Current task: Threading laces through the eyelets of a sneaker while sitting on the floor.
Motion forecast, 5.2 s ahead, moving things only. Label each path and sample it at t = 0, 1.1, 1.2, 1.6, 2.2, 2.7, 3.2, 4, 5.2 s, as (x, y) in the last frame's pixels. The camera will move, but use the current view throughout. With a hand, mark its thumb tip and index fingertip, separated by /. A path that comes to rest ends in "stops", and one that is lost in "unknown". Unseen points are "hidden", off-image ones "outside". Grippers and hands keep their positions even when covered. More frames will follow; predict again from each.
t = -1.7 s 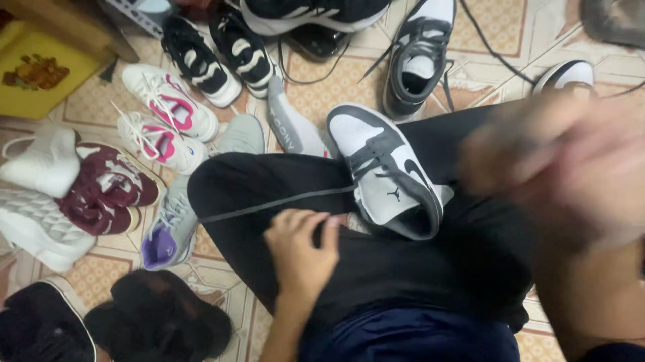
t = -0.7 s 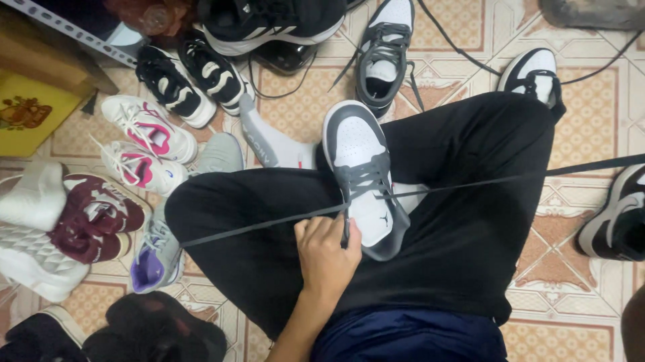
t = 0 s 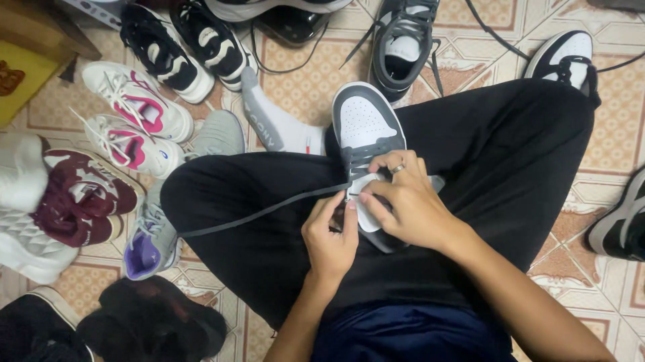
grey and white sneaker: (373, 161) (345, 147) (344, 150) (338, 158) (334, 163) (330, 154) (322, 140) (325, 130) (324, 113)
grey shoelace: (322, 191) (320, 190) (311, 193) (294, 203) (311, 191) (324, 179) (305, 190) (303, 194) (329, 179)
left hand: (351, 204)/(347, 190) (297, 205)/(300, 202) (265, 214)/(269, 212) (147, 266)/(153, 265) (284, 205)/(279, 197) (330, 193)/(332, 183) (292, 204)/(292, 205) (288, 207)/(279, 209) (330, 189)/(328, 190)
right hand: (364, 199)/(371, 200) (357, 190)/(364, 190) (356, 188)/(365, 190) (353, 190)/(363, 193) (352, 189)/(359, 188) (351, 192)/(356, 187) (348, 188)/(354, 189) (350, 189)/(350, 178) (346, 181)/(353, 173)

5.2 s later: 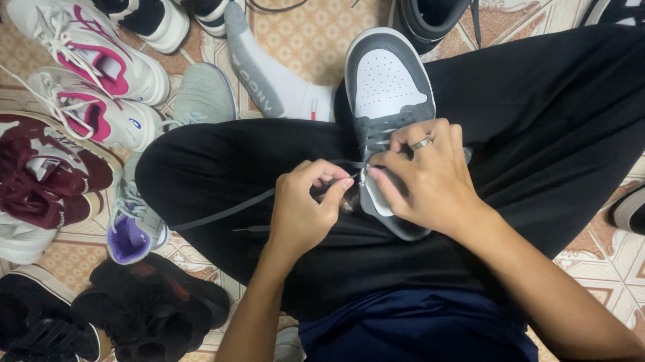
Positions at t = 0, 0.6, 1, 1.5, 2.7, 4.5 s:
grey and white sneaker: (391, 131) (395, 130) (393, 131) (395, 129) (398, 133) (399, 145)
grey shoelace: (348, 169) (356, 168) (352, 170) (345, 176) (375, 158) (293, 205)
left hand: (349, 180)/(346, 182) (358, 176)/(361, 181) (350, 179)/(353, 183) (336, 189)/(342, 188) (366, 170)/(361, 181) (60, 314)/(62, 287)
right hand: (370, 173)/(378, 161) (385, 167)/(383, 165) (376, 171)/(378, 166) (375, 173)/(383, 162) (421, 215)/(415, 208) (449, 192)/(426, 182)

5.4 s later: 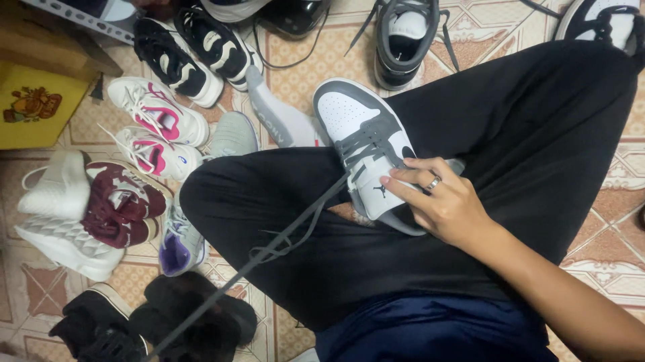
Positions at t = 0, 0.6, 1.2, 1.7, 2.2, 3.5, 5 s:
grey shoelace: (300, 237) (275, 257) (314, 219) (357, 163) (355, 162) (357, 160) (360, 153)

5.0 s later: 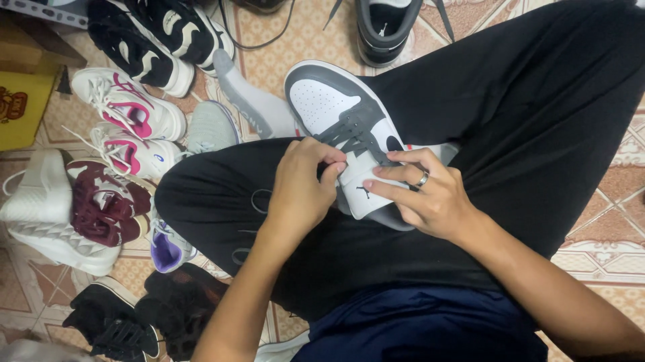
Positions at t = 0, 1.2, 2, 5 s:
grey and white sneaker: (350, 141) (368, 138) (348, 143) (351, 151)
grey shoelace: (343, 146) (378, 156) (323, 177) hidden
left hand: (340, 165)/(341, 160) (368, 153)/(367, 153) (505, 198)/(509, 195) (328, 175)/(329, 167)
right hand: (396, 187)/(372, 188) (402, 186)/(377, 187) (421, 174)/(414, 152) unknown

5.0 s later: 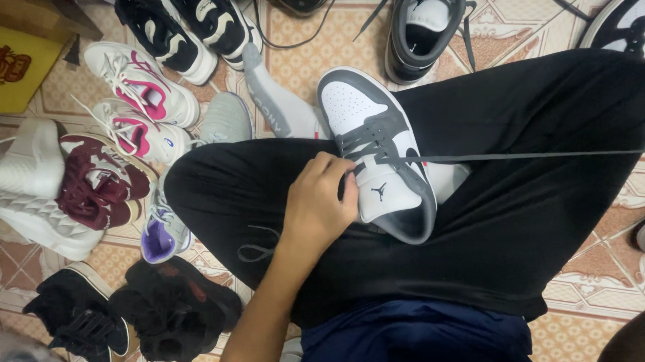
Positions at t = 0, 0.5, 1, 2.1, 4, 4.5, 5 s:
grey and white sneaker: (377, 154) (380, 156) (374, 157) (375, 157) (375, 157) (375, 157) (363, 157)
grey shoelace: hidden hidden (421, 158) (392, 138) (479, 157) hidden outside
left hand: (350, 175)/(352, 167) (353, 171)/(351, 171) (353, 178)/(354, 176) (336, 169)/(320, 184) (464, 165)/(458, 177) unknown

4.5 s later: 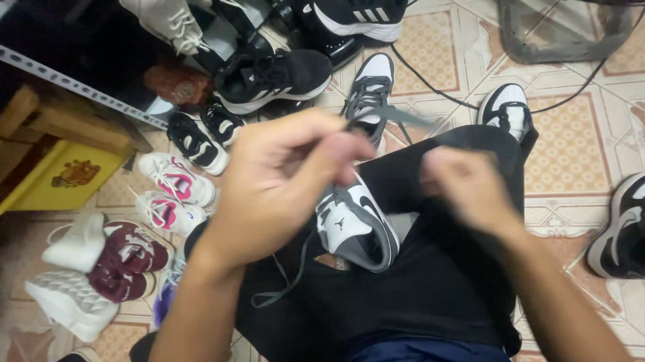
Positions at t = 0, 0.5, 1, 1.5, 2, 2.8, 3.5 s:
grey shoelace: (368, 116) (300, 201) (330, 202) (323, 206) (305, 232) (302, 238) (365, 199)
left hand: (353, 140)/(373, 158) (101, 254)/(124, 224) (324, 210)/(332, 209) (343, 211)/(349, 217) (352, 210)/(355, 219) (347, 207)/(355, 215) (342, 206)/(337, 210)
right hand: (428, 158)/(431, 183) (348, 220)/(352, 203) (353, 214)/(350, 206) (358, 210)/(353, 199) (369, 207)/(362, 200) (359, 217)/(358, 197) (383, 180)/(381, 185)

